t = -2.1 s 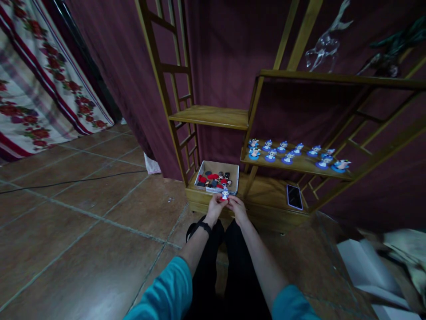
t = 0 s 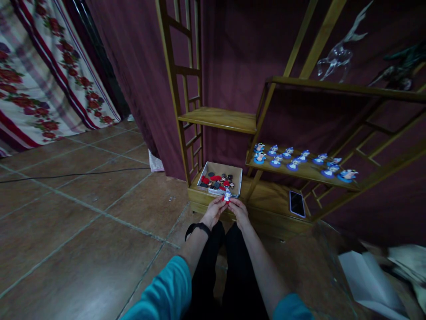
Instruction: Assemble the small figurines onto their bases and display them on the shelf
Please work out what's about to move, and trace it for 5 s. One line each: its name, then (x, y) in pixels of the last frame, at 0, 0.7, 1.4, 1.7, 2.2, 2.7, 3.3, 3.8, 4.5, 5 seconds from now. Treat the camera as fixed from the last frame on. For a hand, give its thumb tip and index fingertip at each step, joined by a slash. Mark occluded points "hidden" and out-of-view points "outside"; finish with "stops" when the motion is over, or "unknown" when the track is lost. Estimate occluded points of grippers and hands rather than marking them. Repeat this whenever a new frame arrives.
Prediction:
left hand: (226, 202)/(225, 197) (227, 203)/(224, 196) (229, 207)/(226, 196) (230, 204)/(228, 197) (220, 196)/(225, 199) (223, 197)/(228, 201) (223, 197)/(228, 203) (223, 198)/(225, 200) (226, 203)/(224, 196) (226, 204)/(225, 196)

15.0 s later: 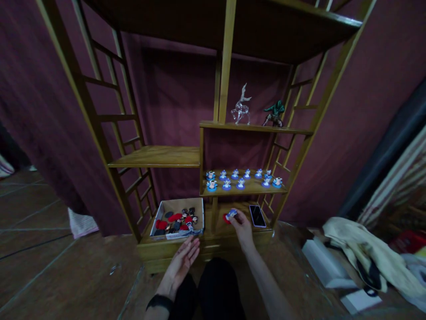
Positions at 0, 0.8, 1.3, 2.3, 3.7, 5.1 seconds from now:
blue and white figurine with red base: (230, 216) (254, 181) (254, 182) stops
left hand: (192, 247)/(192, 237) (191, 245)/(191, 237) (190, 246)/(190, 237) (187, 245)/(187, 237) (178, 247)/(179, 240) (159, 219)/(156, 216)
right hand: (231, 218)/(232, 210) (253, 183)/(254, 179) (254, 184)/(253, 179) (253, 186)/(254, 178) (242, 226)/(243, 213) (190, 221)/(187, 221)

